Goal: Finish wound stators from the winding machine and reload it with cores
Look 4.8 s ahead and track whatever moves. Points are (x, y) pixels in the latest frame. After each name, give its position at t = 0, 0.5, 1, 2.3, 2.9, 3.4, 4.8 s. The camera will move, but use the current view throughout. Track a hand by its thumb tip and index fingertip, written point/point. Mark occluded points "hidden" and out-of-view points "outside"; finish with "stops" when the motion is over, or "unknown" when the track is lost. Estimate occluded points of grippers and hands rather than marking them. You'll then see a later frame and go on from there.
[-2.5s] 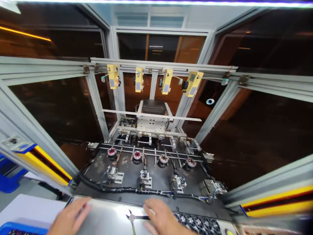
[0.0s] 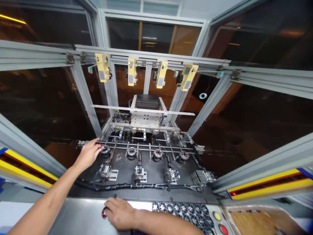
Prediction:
wound stator with red wire: (100, 146) hidden hidden (96, 214) stops
wound stator with copper wire: (158, 153) (158, 153) (158, 153) (161, 150) outside (90, 229) (90, 229)
wound stator with copper wire: (184, 155) (184, 155) (184, 153) (185, 154) outside hidden hidden
right hand: (107, 218)/(109, 213) (179, 163)/(176, 159) (184, 155)/(183, 151) (182, 152)/(181, 149) outside (164, 214)/(157, 206) (119, 234)/(114, 223)

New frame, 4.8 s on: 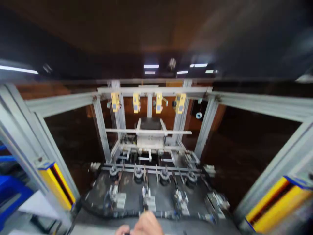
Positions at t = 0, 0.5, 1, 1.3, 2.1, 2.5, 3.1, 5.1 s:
bare stator core: hidden hidden (114, 176) (114, 169) (115, 170) (115, 171) hidden (117, 168)

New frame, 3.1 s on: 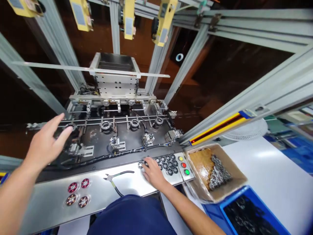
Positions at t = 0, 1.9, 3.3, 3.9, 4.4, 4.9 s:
bare stator core: (141, 165) (99, 204) (106, 125) (108, 127) (106, 124) (106, 124)
bare stator core: hidden hidden (154, 169) (154, 169) (154, 165) (146, 179)
left hand: (74, 130)/(66, 117) (88, 207)/(97, 185) (57, 189)/(45, 183) (111, 134)/(111, 125) (113, 127)/(107, 115) (116, 192)/(116, 183)
right hand: (144, 171)/(141, 166) (102, 207)/(104, 209) (103, 123)/(105, 121) (162, 167)/(159, 162) (152, 172)/(150, 168) (146, 184)/(146, 180)

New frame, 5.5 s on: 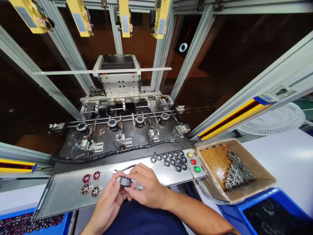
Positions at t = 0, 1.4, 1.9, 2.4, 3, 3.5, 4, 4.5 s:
bare stator core: (125, 181) (140, 117) (139, 120) (142, 116) (143, 118) (139, 120) stops
bare stator core: (154, 159) (154, 159) (154, 159) (154, 159) (154, 159) (152, 165) (129, 180) (113, 191)
right hand: (127, 186)/(125, 182) (137, 119)/(137, 119) (136, 118)/(135, 116) (145, 114)/(145, 112) (168, 173)/(164, 167) (152, 172)/(152, 167) (131, 188)/(124, 179) (119, 196)/(109, 190)

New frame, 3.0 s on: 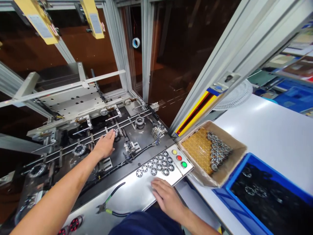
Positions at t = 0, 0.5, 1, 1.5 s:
bare stator core: (139, 173) (140, 181) (105, 230) outside
left hand: (117, 144)/(118, 136) (113, 194)/(103, 170) outside/(104, 219) outside
right hand: (154, 189)/(149, 184) (140, 190)/(140, 183) outside/(99, 231) outside

